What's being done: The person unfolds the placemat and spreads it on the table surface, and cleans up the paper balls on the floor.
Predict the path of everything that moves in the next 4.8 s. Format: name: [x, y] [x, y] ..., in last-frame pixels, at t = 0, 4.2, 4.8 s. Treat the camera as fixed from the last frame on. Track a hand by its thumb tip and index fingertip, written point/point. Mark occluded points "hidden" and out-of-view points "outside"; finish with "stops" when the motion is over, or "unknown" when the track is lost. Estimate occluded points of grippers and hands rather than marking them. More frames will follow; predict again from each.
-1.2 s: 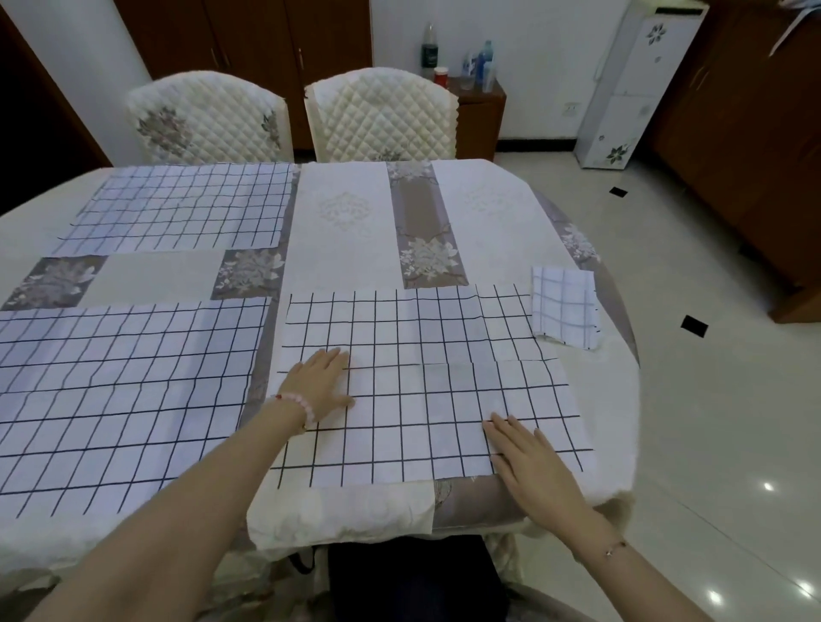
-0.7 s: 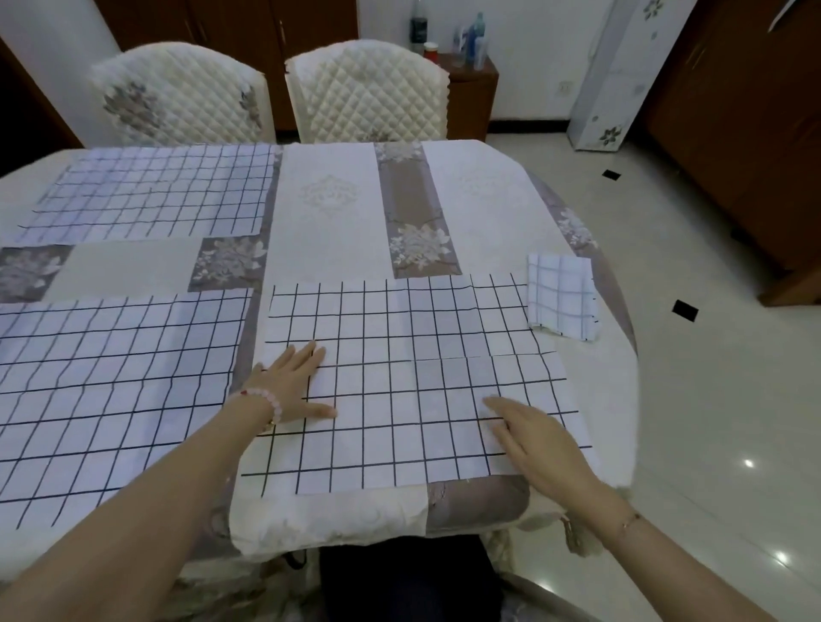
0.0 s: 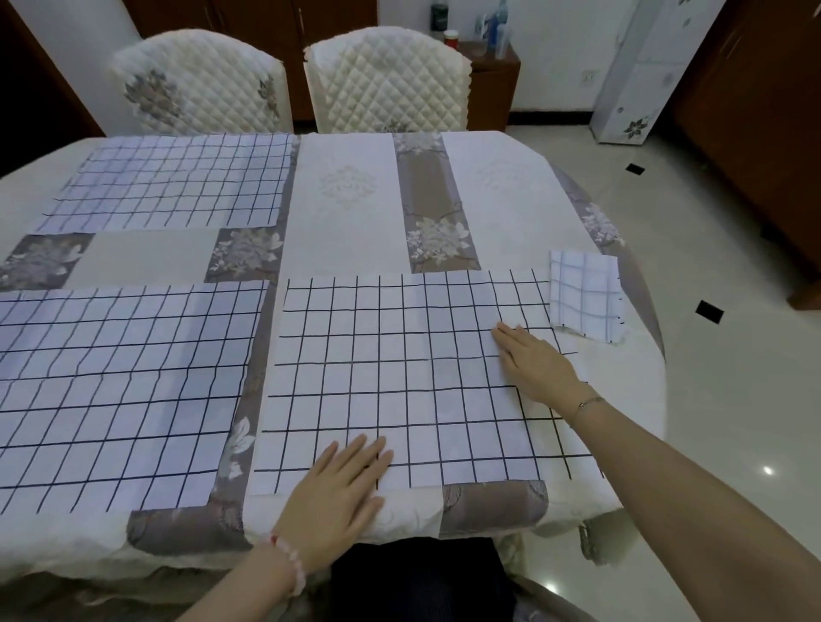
left hand: [377, 498]/[383, 462] [646, 259]/[670, 230] [661, 260]/[634, 273]
right hand: [504, 349]/[494, 327] [638, 214]/[635, 222] [573, 241]/[553, 250]

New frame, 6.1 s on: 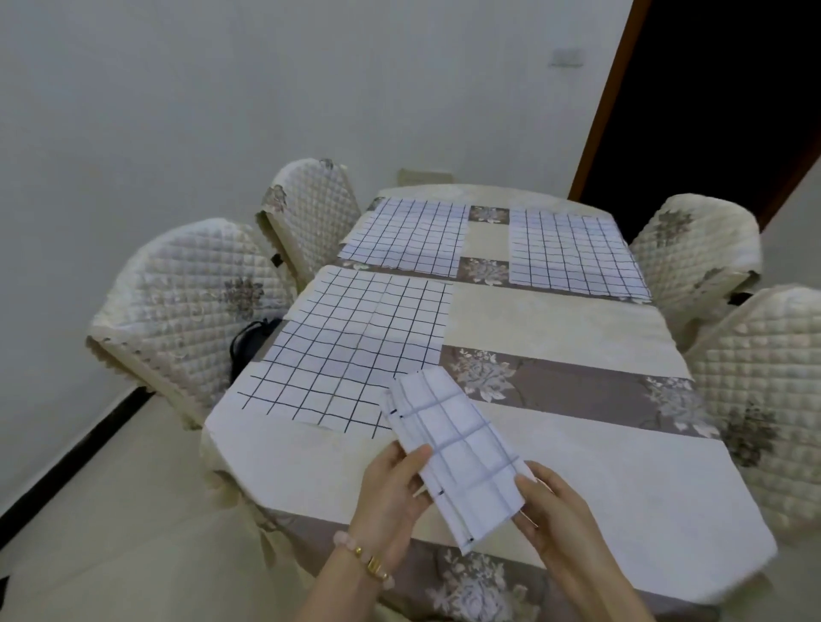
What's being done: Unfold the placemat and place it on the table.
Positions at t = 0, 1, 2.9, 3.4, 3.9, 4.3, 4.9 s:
white grid-pattern placemat: [455, 451] [502, 370] [492, 467] [559, 436] [569, 456] [508, 463] [492, 450]
left hand: [432, 448]/[437, 435] [455, 337]/[466, 344] unknown
right hand: [513, 479]/[510, 467] [542, 358]/[539, 366] [600, 455]/[597, 457] [604, 378]/[586, 377] [639, 390]/[659, 377] [481, 400]/[496, 375] [611, 405]/[605, 423]

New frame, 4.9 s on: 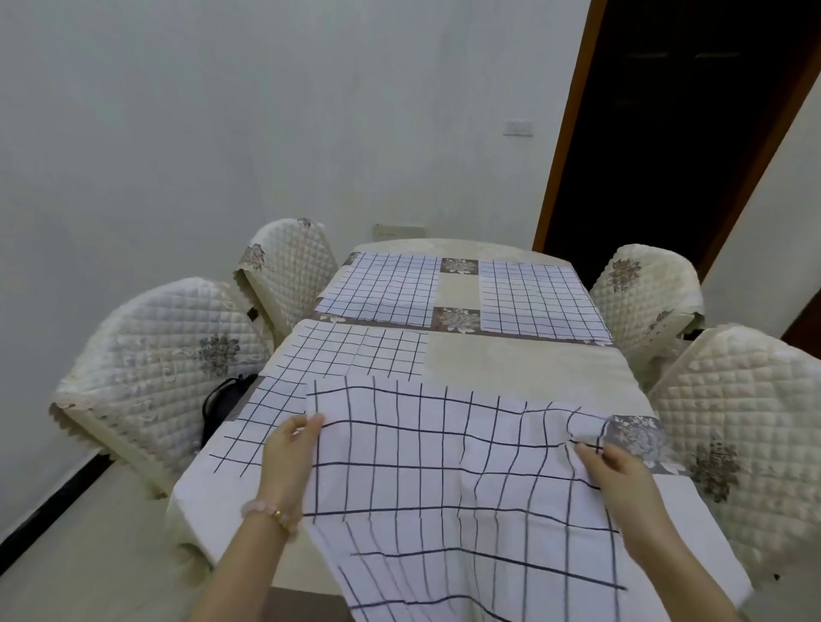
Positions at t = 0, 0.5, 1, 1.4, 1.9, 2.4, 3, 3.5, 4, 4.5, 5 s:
white grid-pattern placemat: [464, 500] [472, 541] [473, 562] [486, 580] outside outside outside outside outside [754, 351] [648, 373]
left hand: [323, 412]/[326, 423] [321, 458]/[318, 466] [332, 543]/[329, 541] [340, 524]/[329, 531] [485, 508]/[478, 497] outside outside outside [820, 290]/outside [721, 396]/[729, 394] [661, 459]/[635, 478]
right hand: [575, 447]/[571, 466] [610, 485]/[618, 510] [601, 520]/[617, 537] [636, 591]/outside outside outside outside outside outside [711, 276]/[708, 285] [611, 292]/[599, 296]

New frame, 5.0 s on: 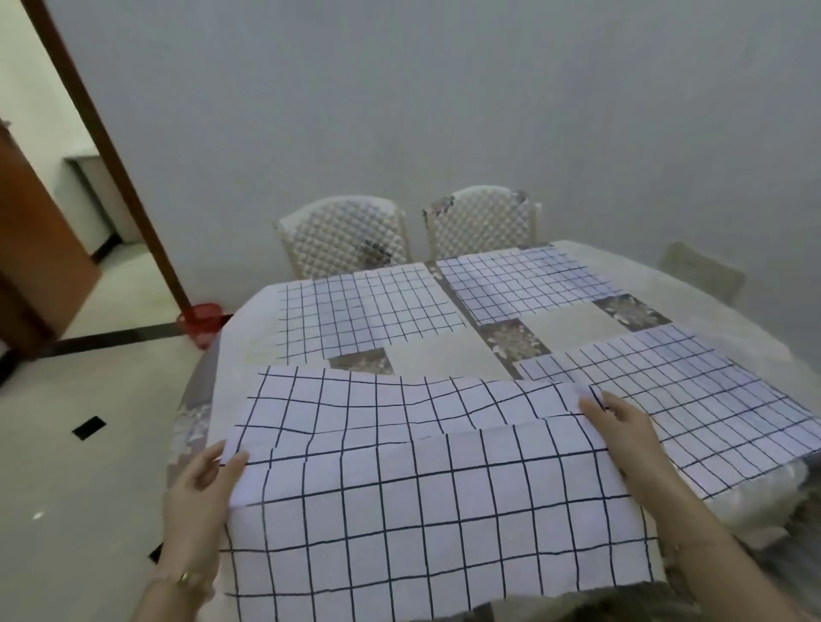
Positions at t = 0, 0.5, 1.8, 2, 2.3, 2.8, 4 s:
white grid-pattern placemat: [430, 475] [408, 467] [411, 481] stops
left hand: [250, 452]/[233, 437] [281, 490]/[265, 497] [267, 567]/[255, 556] [266, 570]/[256, 560] [323, 548]/[327, 522] [381, 558]/[387, 572] [339, 508]/[320, 473]
right hand: [576, 399]/[570, 397] [508, 413]/[518, 423] [555, 481]/[556, 466] [556, 482]/[558, 466] [520, 446]/[513, 429] [464, 438]/[456, 419] [532, 534]/[518, 499]

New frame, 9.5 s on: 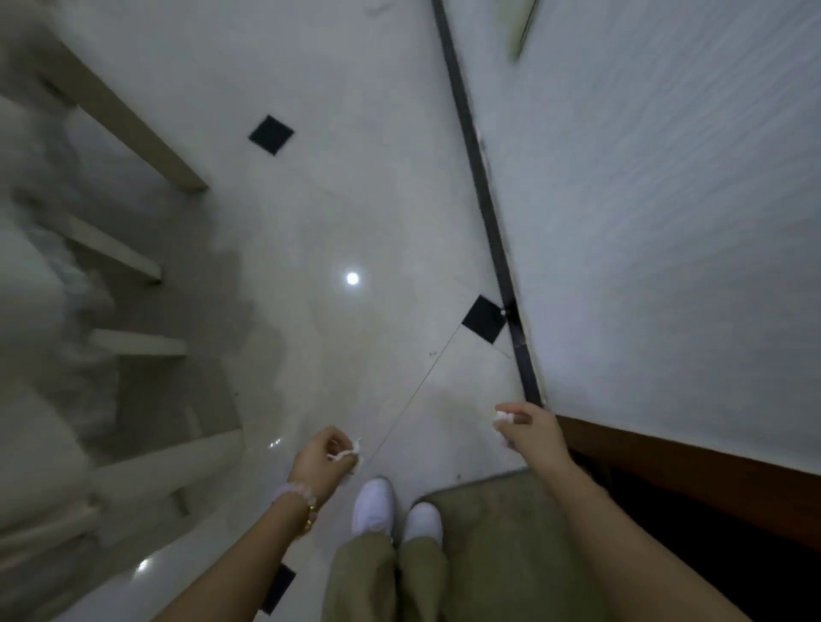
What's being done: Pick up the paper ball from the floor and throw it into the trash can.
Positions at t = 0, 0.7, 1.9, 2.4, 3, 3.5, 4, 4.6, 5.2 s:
crumpled white paper ball: [348, 453] outside outside outside outside outside outside outside outside
crumpled white paper ball: [504, 422] outside [550, 16] outside outside outside outside outside outside
left hand: [356, 456]/[350, 460] outside outside outside outside outside outside outside outside
right hand: [497, 422]/[494, 416] outside [548, 41]/[547, 59] outside outside outside outside outside outside

